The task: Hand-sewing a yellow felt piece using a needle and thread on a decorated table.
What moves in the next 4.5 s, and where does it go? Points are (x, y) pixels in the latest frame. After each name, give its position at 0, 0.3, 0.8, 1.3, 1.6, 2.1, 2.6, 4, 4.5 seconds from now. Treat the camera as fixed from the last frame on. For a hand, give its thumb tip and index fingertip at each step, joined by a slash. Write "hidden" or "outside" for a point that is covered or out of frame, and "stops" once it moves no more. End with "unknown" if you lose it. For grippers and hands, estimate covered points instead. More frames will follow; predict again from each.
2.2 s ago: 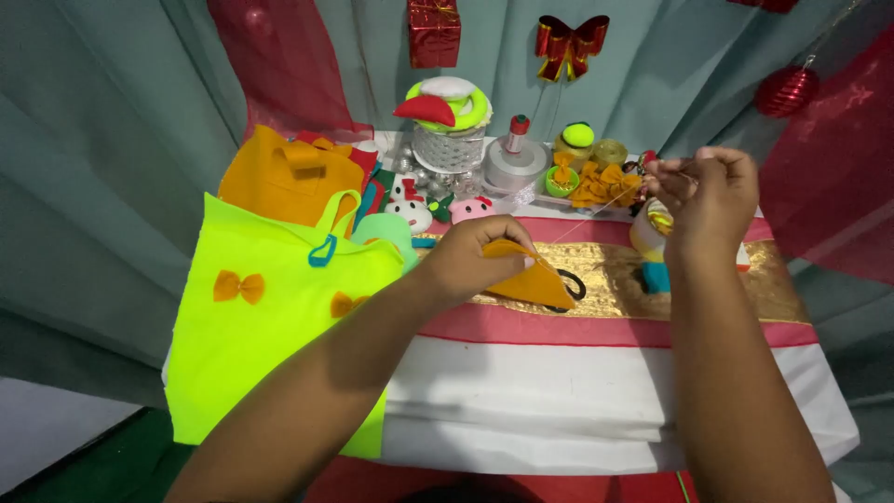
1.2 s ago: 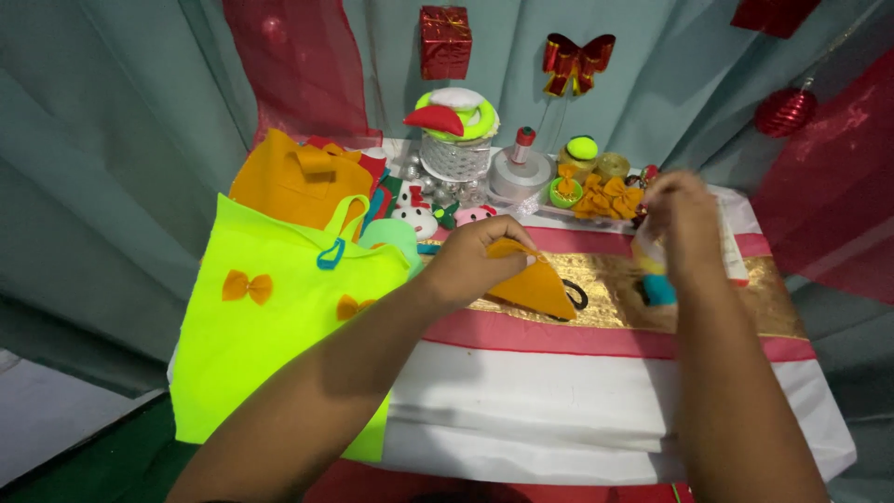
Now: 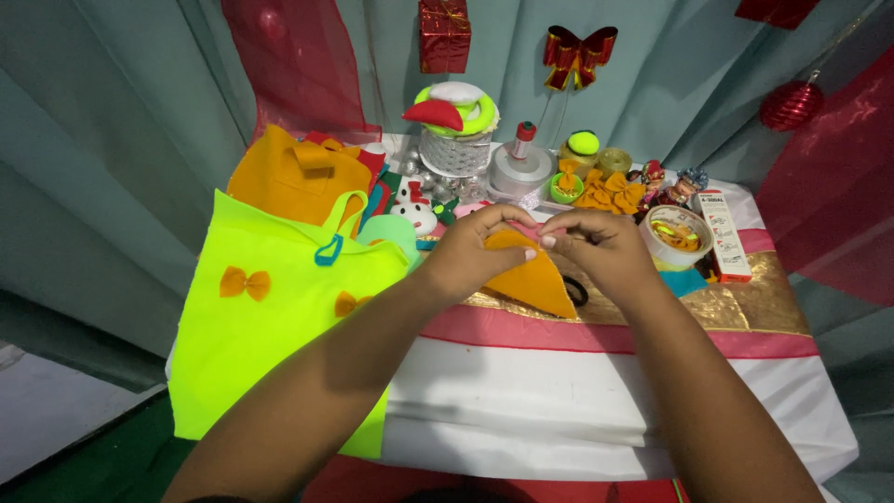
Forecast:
yellow felt piece: (532, 281) (534, 280) (533, 283) (538, 285) (536, 284) (537, 280) (538, 282) (537, 276) (508, 257)
sewing needle with white thread: (541, 235) (544, 231) (550, 240) (554, 239) (556, 238) (560, 238) (561, 236) (571, 220) (529, 227)
left hand: (531, 252)/(537, 220) (533, 254)/(543, 225) (533, 256)/(552, 231) (532, 261)/(551, 243) (535, 260)/(552, 238) (536, 257)/(541, 238) (535, 260)/(540, 241) (530, 248)/(536, 233) (511, 223)/(516, 211)
right hand: (542, 240)/(538, 227) (557, 237)/(542, 221) (550, 250)/(543, 238) (548, 240)/(540, 233) (553, 238)/(545, 230) (569, 234)/(563, 227) (572, 230)/(567, 223) (583, 213)/(573, 214) (534, 235)/(539, 228)

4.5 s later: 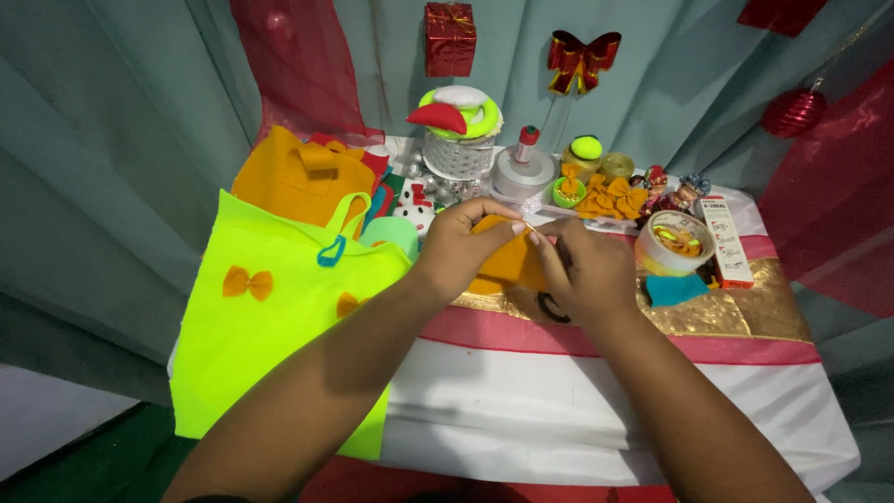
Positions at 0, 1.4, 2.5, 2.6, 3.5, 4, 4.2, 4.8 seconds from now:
yellow felt piece: (511, 260) (510, 262) (506, 263) (505, 259) (529, 268) (533, 283) stops
sewing needle with white thread: (532, 231) (536, 230) (536, 230) (531, 230) (537, 232) (588, 227) (612, 213) (689, 206)
left hand: (514, 226)/(519, 215) (515, 230)/(519, 216) (519, 232)/(528, 218) (516, 229)/(522, 211) (525, 245)/(530, 201) (529, 270)/(546, 221) stops
right hand: (537, 239)/(542, 231) (540, 239)/(545, 236) (536, 237)/(548, 222) (532, 244)/(543, 212) (549, 220)/(539, 214) (631, 193)/(626, 193) (697, 182)/(691, 186) (803, 163)/(801, 169)

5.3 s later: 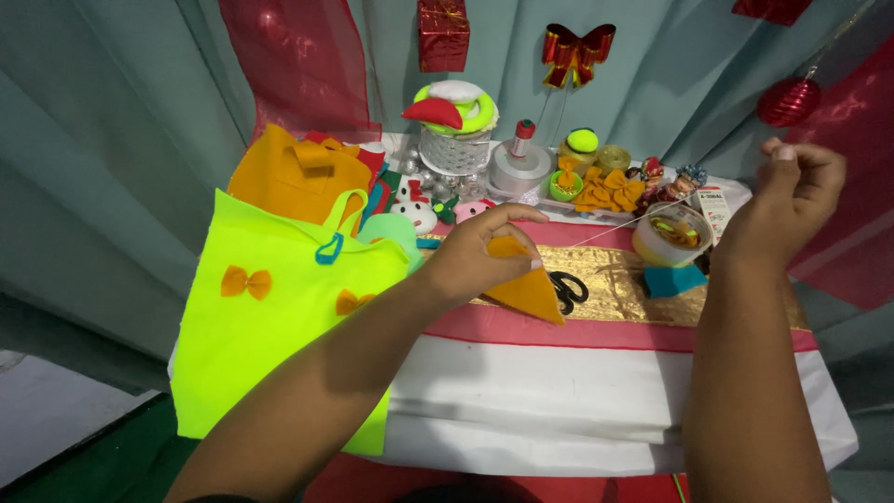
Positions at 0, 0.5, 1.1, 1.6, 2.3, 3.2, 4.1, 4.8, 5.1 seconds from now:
yellow felt piece: (527, 286) (528, 290) (532, 286) (514, 254) stops
sewing needle with white thread: (684, 200) (696, 207) (721, 213) (546, 226) (537, 228) (537, 228) hidden hidden (534, 224)
left hand: (536, 260)/(546, 223) (537, 266)/(552, 225) (526, 261)/(550, 225) (518, 225)/(517, 208) (516, 221)/(517, 209) (512, 221)/(518, 209) (509, 230)/(520, 219) (509, 231)/(521, 223) (516, 232)/(522, 205)
right hand: (787, 151)/(787, 156) (821, 153)/(821, 157) (869, 162)/(860, 146) (546, 225)/(546, 217) (545, 230)/(546, 231) (544, 231)/(544, 230) (536, 240)/(543, 241) (537, 240)/(535, 236) (536, 230)/(539, 224)

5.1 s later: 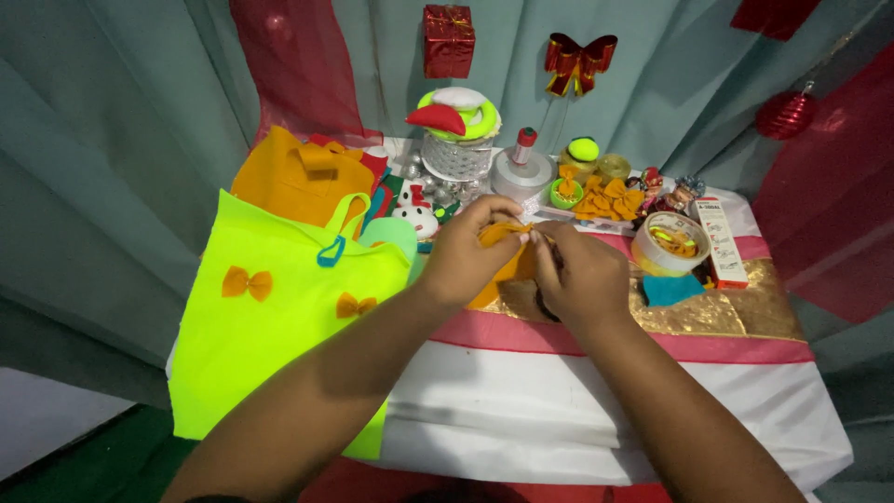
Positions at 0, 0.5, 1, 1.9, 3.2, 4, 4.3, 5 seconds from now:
yellow felt piece: (508, 263) (505, 278) (506, 279) (523, 277) (535, 302) (530, 302) (523, 282) (517, 278)
sewing needle with white thread: (535, 231) (536, 243) (531, 236) (551, 238) (600, 226) (665, 218) (630, 226) (539, 245)
left hand: (518, 239)/(524, 212) (518, 221)/(519, 213) (522, 230)/(524, 220) (525, 235)/(532, 224) (531, 264)/(540, 263) (535, 253)/(534, 258) (516, 237)/(526, 230) (512, 231)/(518, 229)
right hand: (537, 237)/(541, 231) (524, 243)/(539, 234) (537, 239)/(538, 233) (568, 226)/(572, 198) (664, 183)/(661, 187) (762, 167)/(757, 166) (610, 209)/(607, 204) (547, 248)/(539, 242)

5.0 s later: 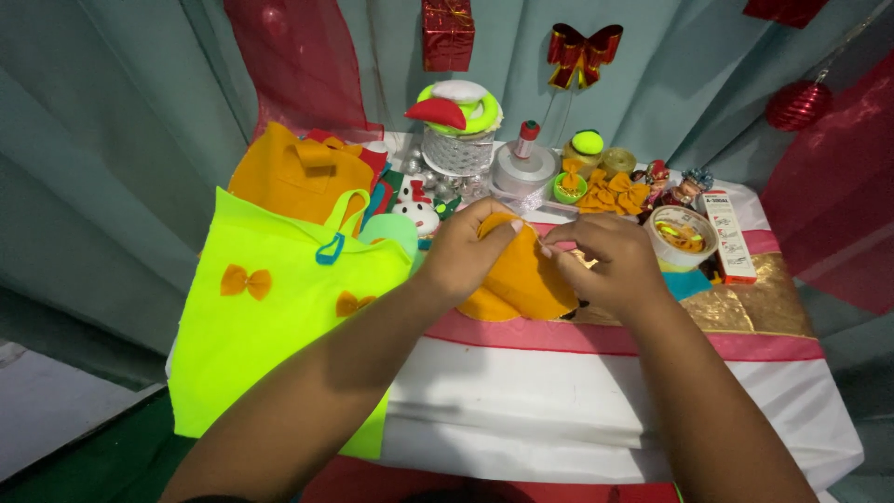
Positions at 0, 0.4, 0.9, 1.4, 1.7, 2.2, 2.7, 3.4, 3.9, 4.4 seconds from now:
yellow felt piece: (520, 275) (520, 277) (538, 300) (526, 321) (511, 353) (502, 367) (494, 376) (495, 378) (496, 376) (510, 332)
sewing needle with white thread: (542, 242) (556, 243) (552, 235) (607, 262) (642, 233) (665, 242) (682, 230) (681, 231) (681, 232) (696, 220)
left hand: (514, 227)/(521, 225) (509, 228)/(522, 227) (535, 263)/(545, 260) (546, 267)/(557, 261) (544, 296)/(549, 298) (544, 320)/(550, 325) (543, 330)/(547, 337) (540, 334)/(546, 343) (539, 333)/(548, 342) (546, 277)/(550, 282)
right hand: (550, 244)/(542, 238) (560, 237)/(560, 231) (561, 216)/(554, 206) (634, 184)/(608, 181) (694, 176)/(672, 167) (727, 166)/(714, 159) (744, 161)/(750, 158) (740, 168)/(723, 162) (747, 170)/(727, 163) (815, 184)/(794, 161)

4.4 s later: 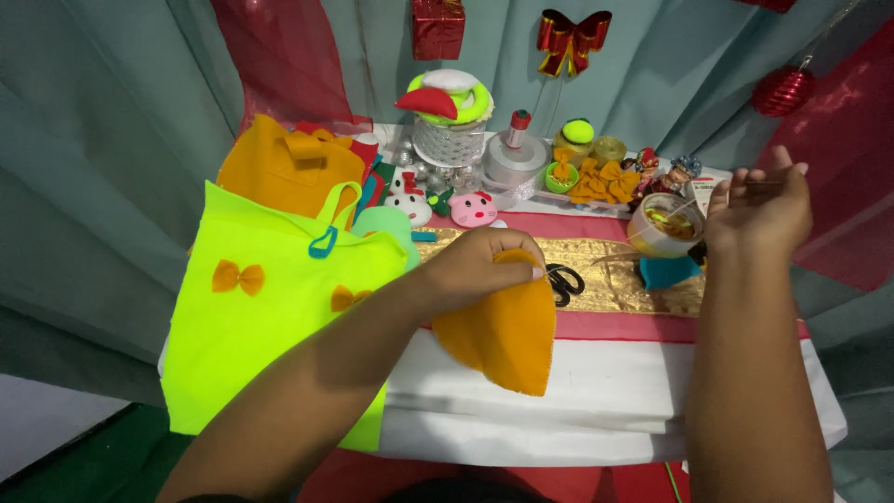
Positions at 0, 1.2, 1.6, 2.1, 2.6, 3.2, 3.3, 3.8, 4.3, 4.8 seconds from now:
yellow felt piece: (503, 324) (503, 323) (516, 310) (510, 278) (494, 273) stops
sewing needle with white thread: (684, 208) (727, 210) (760, 196) (647, 206) (522, 217) (522, 223) stops
left hand: (539, 268)/(542, 273) (538, 267)/(540, 272) (534, 249)/(537, 253) (508, 219)/(514, 211) stops
right hand: (799, 171)/(778, 148) (853, 178)/(836, 158) (885, 169)/(876, 139) (607, 197)/(588, 201) (529, 227)/(523, 216) (532, 231)/(538, 231) stops

